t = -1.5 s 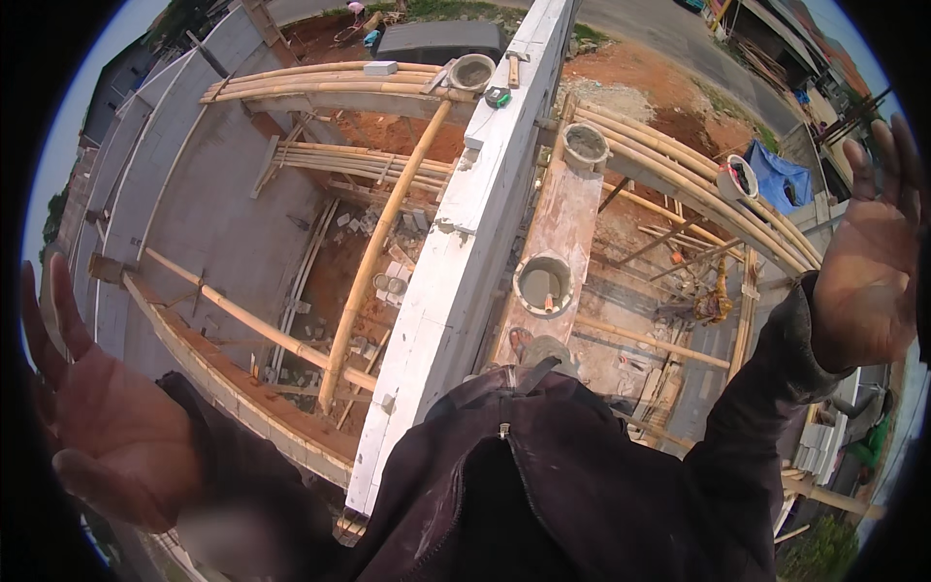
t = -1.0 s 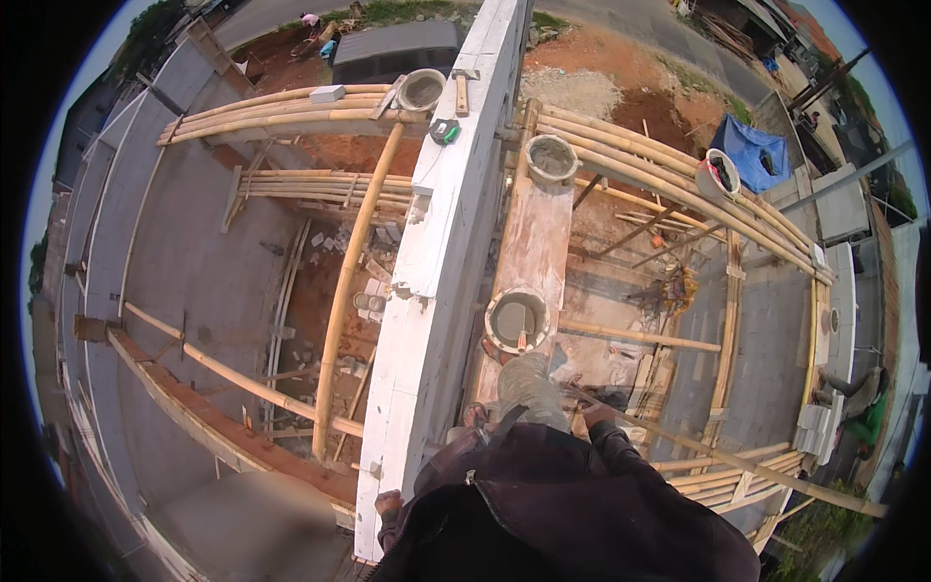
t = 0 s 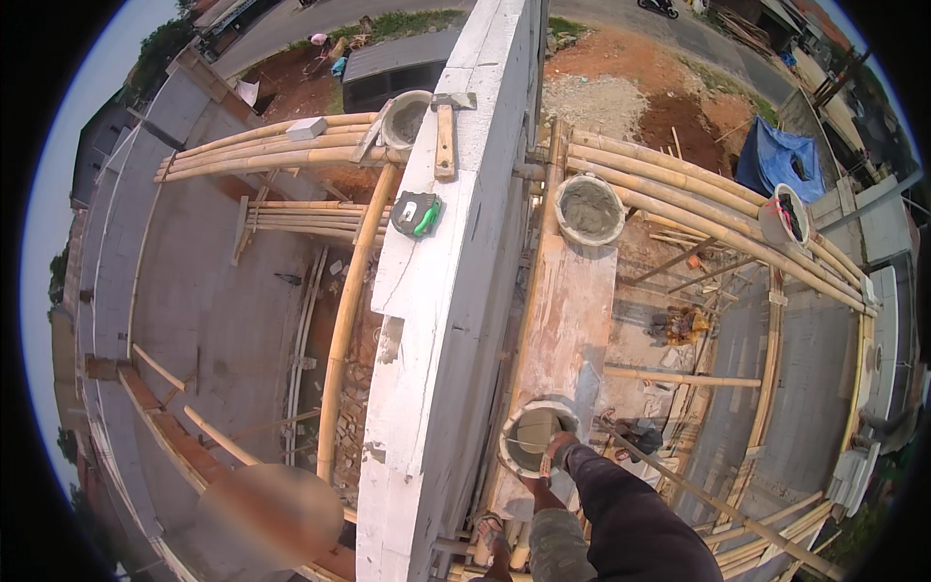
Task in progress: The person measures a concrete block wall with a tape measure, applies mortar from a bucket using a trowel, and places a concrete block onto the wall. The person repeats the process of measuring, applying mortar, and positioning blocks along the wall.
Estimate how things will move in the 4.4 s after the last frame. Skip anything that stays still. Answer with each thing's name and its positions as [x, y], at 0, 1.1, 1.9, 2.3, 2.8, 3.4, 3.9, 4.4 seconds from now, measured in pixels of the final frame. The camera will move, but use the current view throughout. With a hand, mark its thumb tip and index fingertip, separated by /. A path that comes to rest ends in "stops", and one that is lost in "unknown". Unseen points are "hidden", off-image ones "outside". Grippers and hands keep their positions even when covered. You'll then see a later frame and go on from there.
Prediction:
bucket of thin mortar with trowel: [537, 438] outside [297, 504] [329, 545] hidden hidden [597, 559] [574, 546]
bucket of thick mortar: [589, 211] [589, 211] [589, 211] [589, 211] [589, 213] [593, 224] [603, 151] [407, 233]
left hand: [448, 557]/[444, 556] outside [407, 461]/[413, 457] [356, 459]/[367, 460] [412, 477]/[427, 486] [518, 531]/[537, 527] outside [563, 548]/[551, 555]
right hand: [550, 453]/[551, 447] [582, 578]/[587, 528] [670, 320]/[669, 321] [639, 304]/[642, 303] [604, 219]/[607, 218] [601, 217]/[602, 211] [616, 130]/[627, 133] [414, 163]/[453, 143]

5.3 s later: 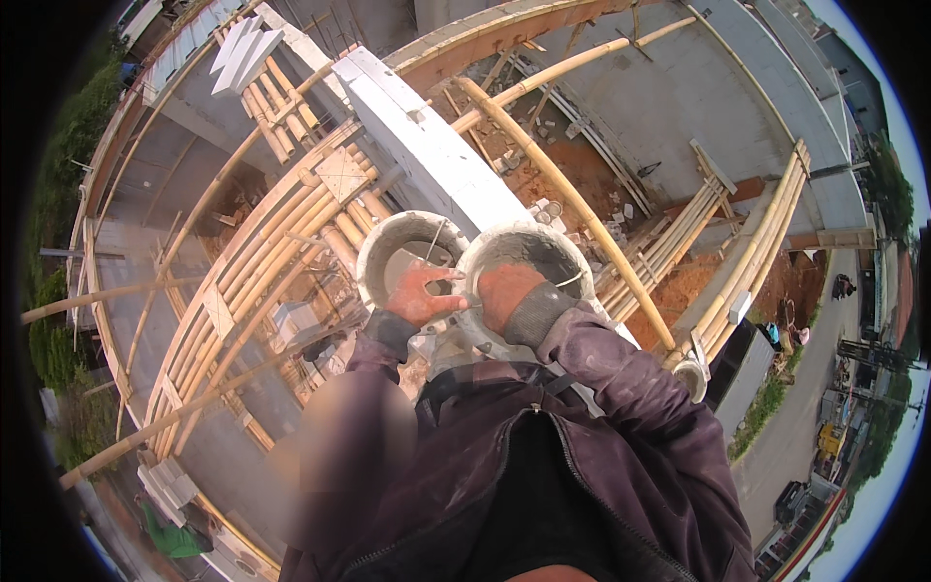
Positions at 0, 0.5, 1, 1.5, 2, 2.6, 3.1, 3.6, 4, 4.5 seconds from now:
bucket of thin mortar with trowel: [410, 259] [416, 260] [331, 345] hidden hidden hidden hidden [260, 300] [231, 277] [213, 248]
bucket of thick mortar: [524, 276] [512, 297] [401, 308] [323, 339] [332, 372] [314, 372] [291, 305] [244, 230] [224, 210] [200, 195]
wooden-handled hatchet hammer: [662, 416] [662, 416] [658, 416] [665, 427] [650, 362] [652, 362] [579, 250] [494, 180] [436, 133] [393, 87]
green and black tape measure: [643, 379] [643, 379] [643, 379] [643, 379] [639, 372] [635, 366] [554, 260] [473, 194] [414, 143] [368, 97]
left hand: [464, 306]/[457, 273] [415, 302]/[414, 289] [320, 309]/[317, 315] [271, 372]/[275, 379] [304, 396]/[307, 397] [289, 412]/[291, 411] [274, 349]/[284, 354] [217, 280]/[223, 287] [197, 260]/[202, 267] [179, 236]/[180, 244]
right hand: [489, 307]/[495, 299] [418, 296]/[420, 281] [662, 407]/[658, 415] [653, 413]/[645, 423] [623, 366]/[640, 374] [627, 365]/[637, 375] [558, 269]/[573, 272] [486, 211]/[500, 205] [432, 167]/[448, 163] [391, 118]/[405, 115]

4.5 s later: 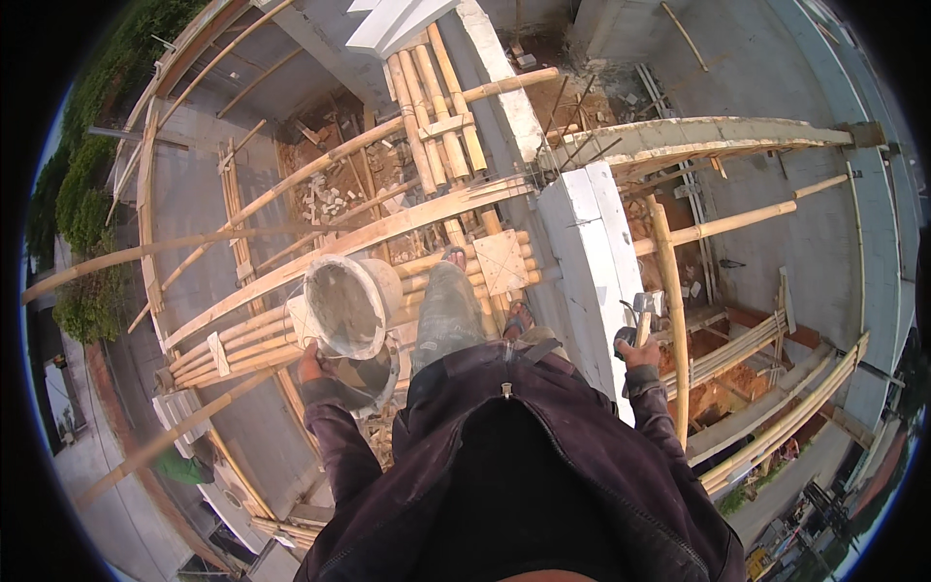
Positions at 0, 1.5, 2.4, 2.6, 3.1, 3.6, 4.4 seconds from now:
bucket of thin mortar with trowel: [365, 375] [335, 104] [396, 51] [402, 47] [406, 41] [409, 47] [409, 52]
bucket of thick mortar: [351, 306] [382, 20] [433, 22] [440, 21] [444, 16] [451, 26] [452, 20]
wooden-handled hatchet hammer: [644, 323] [607, 147] [466, 79] [449, 91] [458, 110] [462, 102] [467, 110]
green and black tape measure: [624, 340] [580, 139] [451, 79] [442, 91] [447, 110] [450, 101] [454, 110]
left hand: [310, 338]/[314, 351] [323, 33]/[317, 42] [415, 39]/[411, 47] [424, 34]/[424, 43] [424, 29]/[424, 35] [439, 36]/[434, 45] [447, 34]/[440, 42]
right hand: [620, 339]/[630, 335] [572, 156]/[590, 146] [447, 83]/[463, 83] [439, 95]/[454, 93] [443, 114]/[459, 113] [445, 102]/[465, 106] [448, 112]/[468, 116]

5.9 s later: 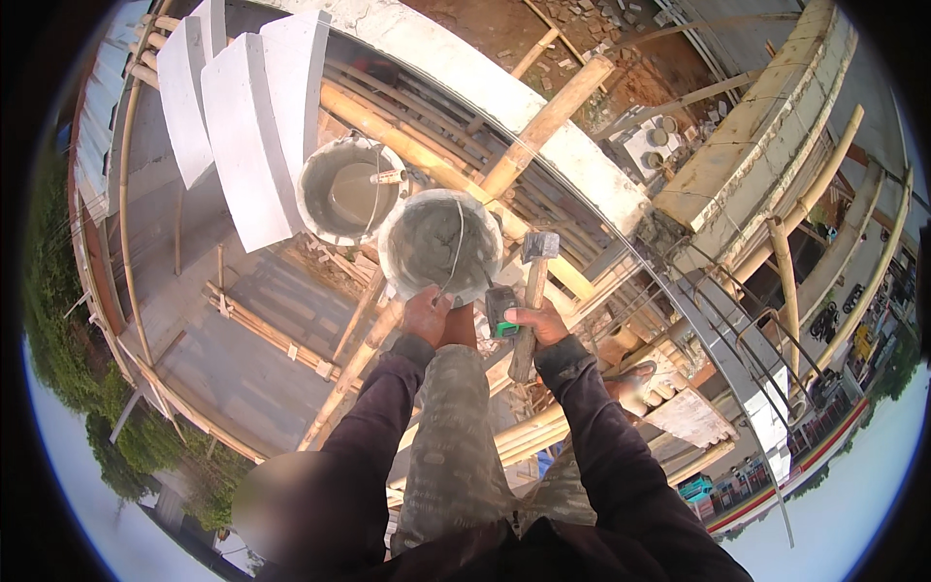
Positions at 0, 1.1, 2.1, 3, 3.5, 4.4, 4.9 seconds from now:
bucket of thin mortar with trowel: [352, 191] [352, 190] [336, 160] [339, 161] [339, 161] hidden hidden
bucket of thick mortar: [439, 247] [409, 243] [409, 243] [409, 243] [409, 243] hidden hidden
wooden-handled hatchet hammer: [532, 298] [492, 309] [401, 283] [411, 283] [520, 308] [583, 512] [631, 464]
green and black tape measure: [502, 311] [464, 337] [384, 311] [395, 308] [488, 335] [645, 434] [763, 474]
left hand: [450, 295]/[438, 293] [331, 180]/[340, 187] [290, 197]/[296, 198] [330, 261]/[326, 257] [499, 299]/[508, 293] [679, 423]/[653, 413] [772, 475]/[764, 457]
right hand: [509, 315]/[504, 294] [475, 351]/[457, 312] [379, 315]/[382, 297] [390, 311]/[401, 300] [488, 328]/[523, 276] [584, 507]/[571, 504] [632, 461]/[622, 460]

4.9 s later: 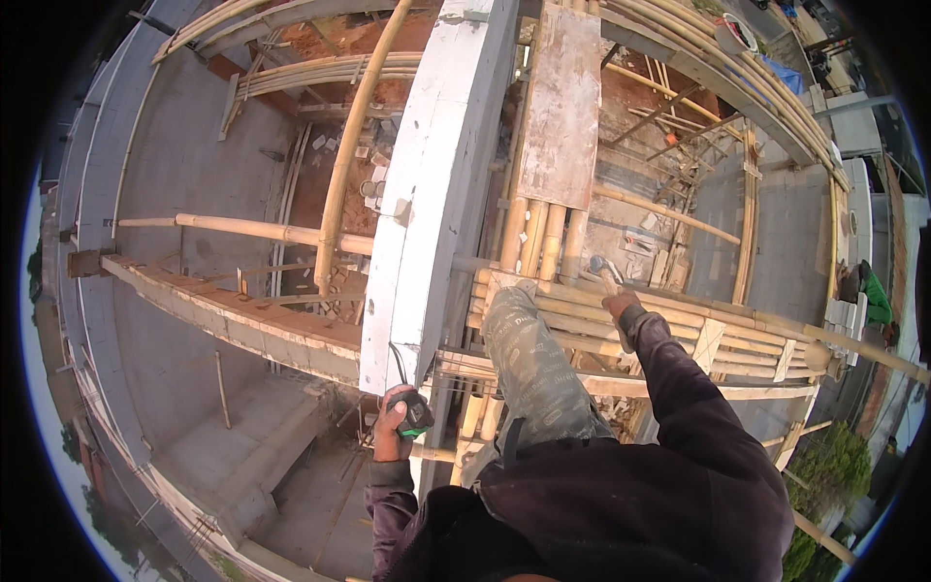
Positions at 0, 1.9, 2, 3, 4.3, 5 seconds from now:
wooden-handled hatchet hammer: [611, 285] [575, 109] [575, 106] hidden hidden [571, 111]
green and black tape measure: [412, 415] [526, 126] [527, 124] [586, 68] [618, 77] [546, 94]
left hand: [400, 407]/[409, 390] [517, 110]/[520, 116] [518, 109]/[522, 114] [580, 62]/[580, 51] outside [457, 25]/[455, 24]
right hand: [600, 301]/[608, 305] [572, 129]/[581, 125] [572, 126]/[581, 121] [601, 61]/[577, 52] [626, 61]/[616, 53] [547, 70]/[534, 76]

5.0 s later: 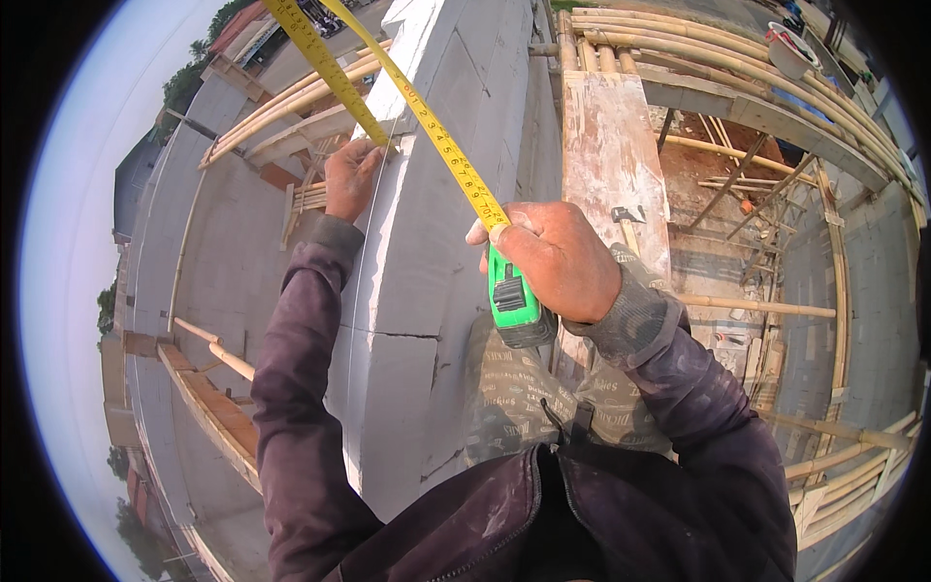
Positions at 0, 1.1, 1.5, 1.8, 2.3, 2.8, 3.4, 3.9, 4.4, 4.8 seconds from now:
green and black tape measure: [516, 298] [553, 285] [558, 294] [560, 295] [560, 295] [561, 295] [562, 294] [577, 294] [525, 277] [370, 399]
left hand: [381, 150]/[381, 148] [400, 143]/[400, 140] [399, 139]/[399, 134] [397, 139]/[398, 135] [395, 141]/[395, 136] [395, 143]/[395, 136] [391, 140]/[391, 133] [382, 143]/[381, 134] [217, 259]/[220, 240] [262, 514]/[256, 508]
right hand: [507, 234]/[487, 251] [539, 223]/[519, 239] [547, 229]/[531, 245] [544, 229]/[543, 247] [546, 228]/[543, 248] unknown

